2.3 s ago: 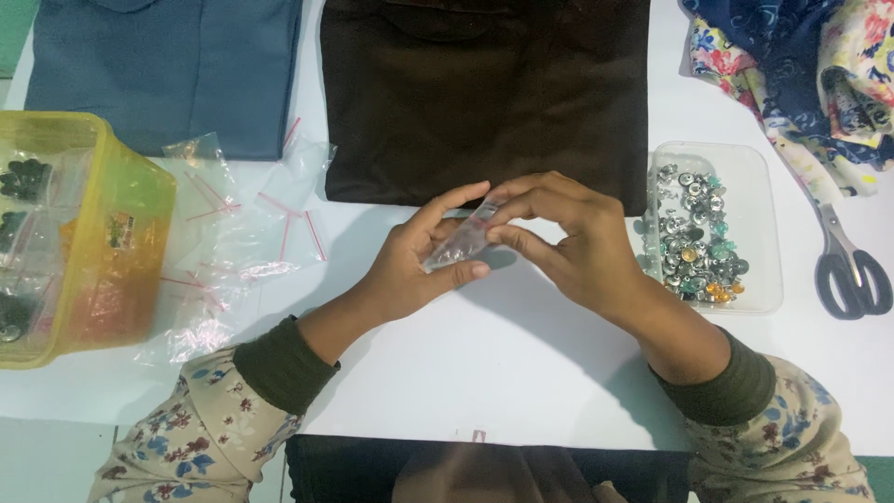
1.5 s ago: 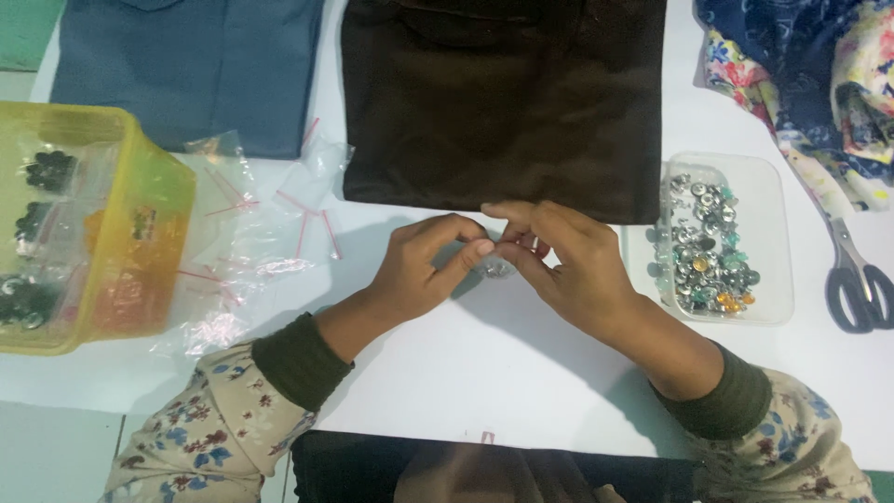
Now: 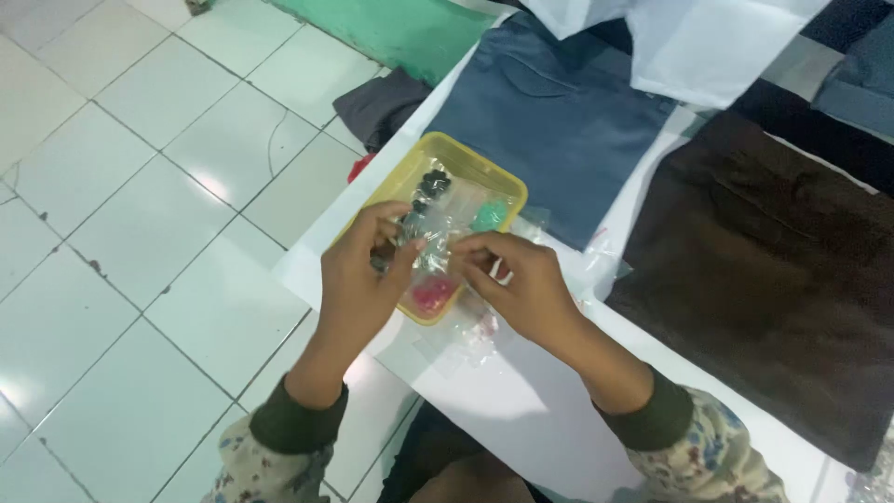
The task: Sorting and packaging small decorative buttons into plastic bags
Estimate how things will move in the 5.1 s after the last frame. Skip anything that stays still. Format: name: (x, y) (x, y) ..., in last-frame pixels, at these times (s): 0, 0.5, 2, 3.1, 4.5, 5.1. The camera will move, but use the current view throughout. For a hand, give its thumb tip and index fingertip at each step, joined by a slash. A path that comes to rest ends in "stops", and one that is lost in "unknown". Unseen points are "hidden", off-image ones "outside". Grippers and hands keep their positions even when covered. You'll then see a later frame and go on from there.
small clear plastic bag of buttons: (433, 251) (401, 245) (628, 298) hidden hidden hidden
left hand: (420, 241)/(409, 209) (396, 213)/(400, 187) (799, 419)/(807, 417) outside outside outside
right hand: (463, 267)/(454, 242) (432, 253)/(424, 240) (740, 427)/(744, 420) outside outside outside

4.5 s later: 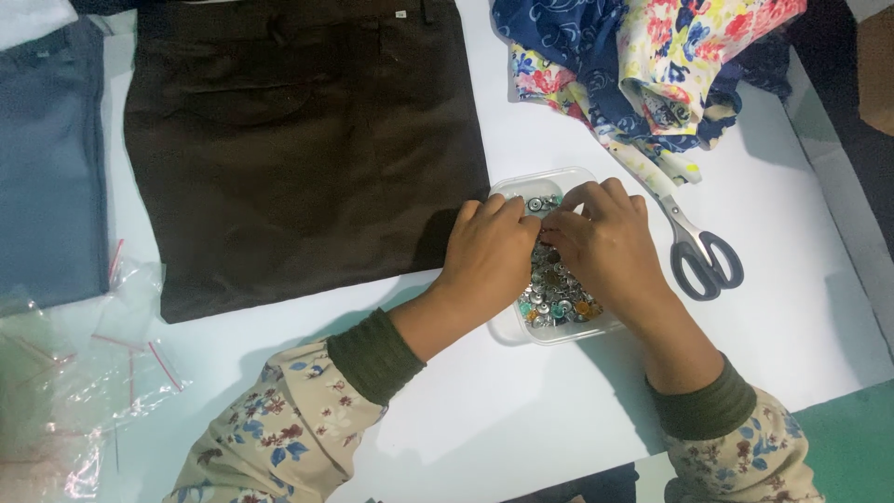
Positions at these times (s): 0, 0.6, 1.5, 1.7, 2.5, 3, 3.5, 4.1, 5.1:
round silver button: hidden hidden hidden hidden hidden hidden (340, 329) (337, 318) (356, 308)
left hand: (524, 242)/(527, 233) (518, 243)/(518, 241) (534, 264)/(529, 277) (537, 279)/(540, 268) (536, 244)/(535, 237) (470, 296)/(463, 300) (323, 341)/(322, 341) (326, 333)/(316, 336) (509, 240)/(516, 244)
right hand: (551, 235)/(553, 225) (549, 239)/(549, 228) (570, 310)/(555, 307) (554, 288)/(543, 277) (557, 256)/(552, 241) (501, 273)/(493, 256) (361, 331)/(359, 322) (355, 322)/(346, 313) (545, 254)/(539, 236)

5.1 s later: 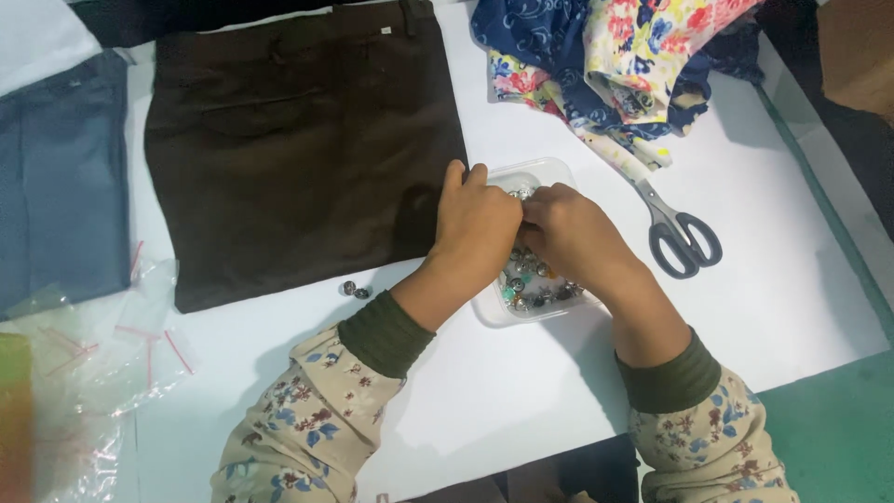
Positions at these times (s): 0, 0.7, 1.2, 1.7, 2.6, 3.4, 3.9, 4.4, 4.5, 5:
round silver button: hidden hidden hidden hidden (517, 205) (343, 292) (345, 293) (346, 299) stops
round silver button: hidden hidden hidden hidden (530, 196) (349, 298) (347, 301) (354, 302) (355, 303) (362, 303)
left hand: (493, 222)/(498, 226) (499, 237)/(500, 230) (497, 245)/(505, 226) (502, 237)/(516, 198) (503, 216)/(509, 202) (319, 312)/(316, 298) (325, 315)/(319, 298) (333, 309)/(334, 295) (347, 304)/(351, 293) (492, 214)/(496, 209)
right hand: (527, 235)/(521, 218) (511, 261)/(513, 242) (512, 248)/(515, 241) (531, 232)/(545, 227) (532, 191)/(547, 183) (349, 310)/(349, 305) (347, 304)/(341, 301) (352, 310)/(345, 305) (366, 299)/(359, 299) (537, 191)/(524, 184)

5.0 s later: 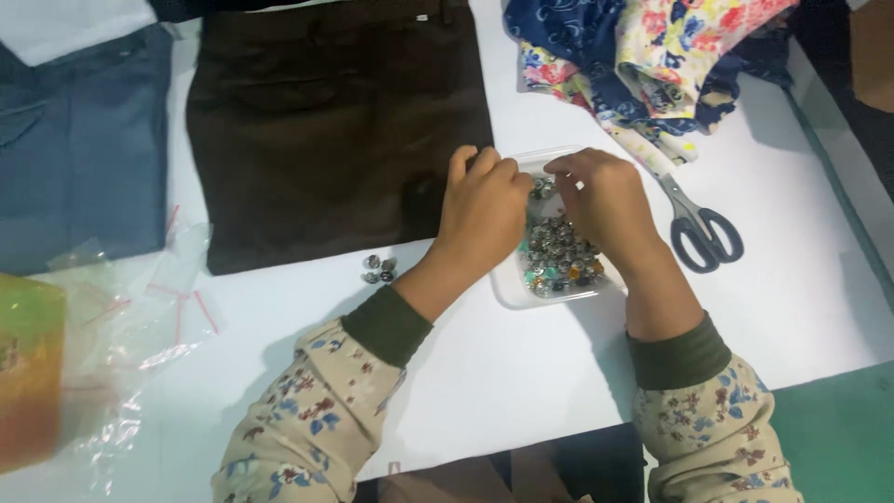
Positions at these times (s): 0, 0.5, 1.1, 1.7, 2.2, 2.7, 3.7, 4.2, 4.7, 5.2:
right hand: (565, 176)/(553, 168) (556, 207)/(554, 196) (562, 193)/(549, 186) (566, 197)/(553, 191) (566, 188)/(552, 181) (521, 211)/(518, 206) (527, 221)/(528, 205) (538, 202)/(537, 198) (530, 212)/(529, 196) (543, 205)/(539, 196)

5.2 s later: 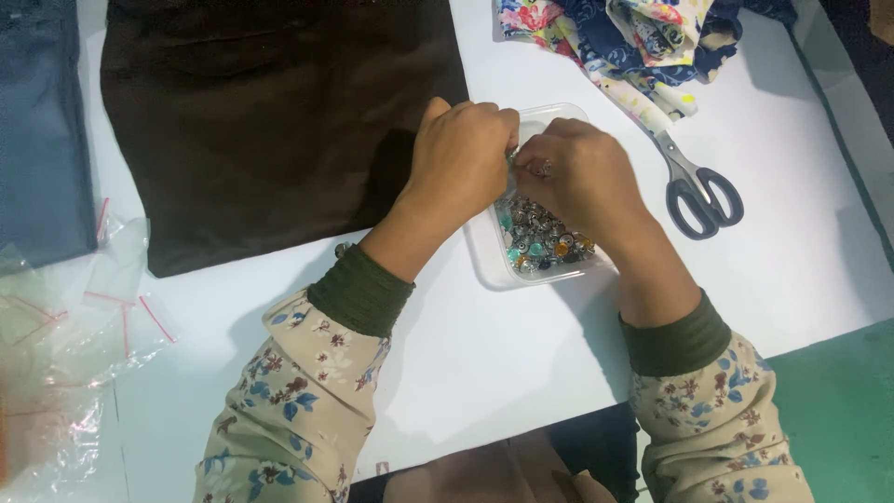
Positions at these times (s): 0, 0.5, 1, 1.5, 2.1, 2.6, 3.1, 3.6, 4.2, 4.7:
round silver button: hidden (460, 166) (329, 275) (335, 276) (341, 278) stops
round silver button: hidden (504, 162) (352, 282) (345, 285) (354, 282) (362, 280) hidden hidden hidden hidden
left hand: (496, 151)/(498, 155) (447, 178)/(451, 166) (307, 290)/(311, 275) (317, 298)/(319, 273) (337, 274)/(328, 257) (519, 237)/(528, 214) (519, 237)/(527, 213) (518, 190)/(528, 186) (508, 225)/(507, 221) (513, 238)/(516, 229)
right hand: (524, 173)/(519, 163) (507, 154)/(504, 153) (363, 281)/(361, 278) (355, 288)/(359, 284) (422, 237)/(413, 224) (565, 235)/(552, 210) (556, 209)/(551, 201) (561, 183)/(545, 171) (542, 227)/(539, 216) (540, 224)/(543, 218)

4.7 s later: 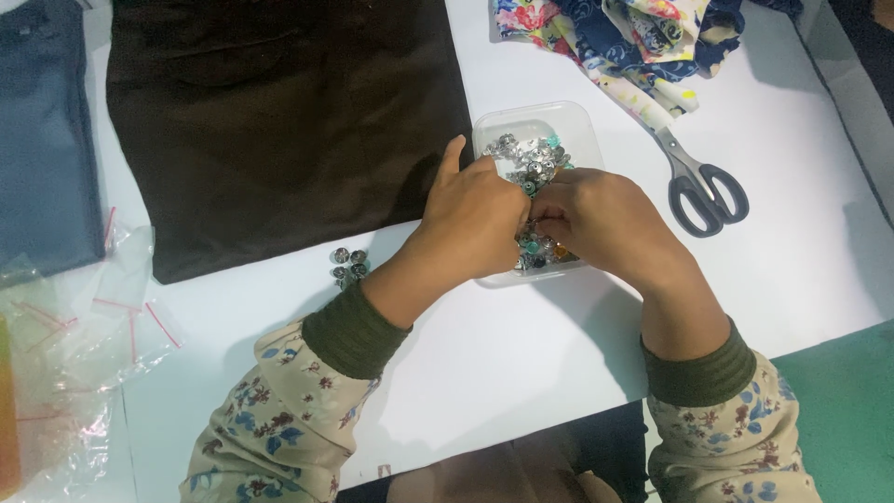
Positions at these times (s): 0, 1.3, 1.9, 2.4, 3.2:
round silver button: hidden (533, 171) (538, 159) (405, 273) (324, 303)
round silver button: hidden (546, 157) (547, 150) (415, 272) (329, 305)
left hand: (509, 240)/(512, 230) (531, 189)/(537, 143) (532, 170)/(536, 151) (397, 270)/(403, 270) (320, 314)/(315, 298)
right hand: (536, 225)/(539, 219) (552, 160)/(556, 151) (551, 153)/(559, 143) (422, 276)/(419, 277) (337, 308)/(334, 302)

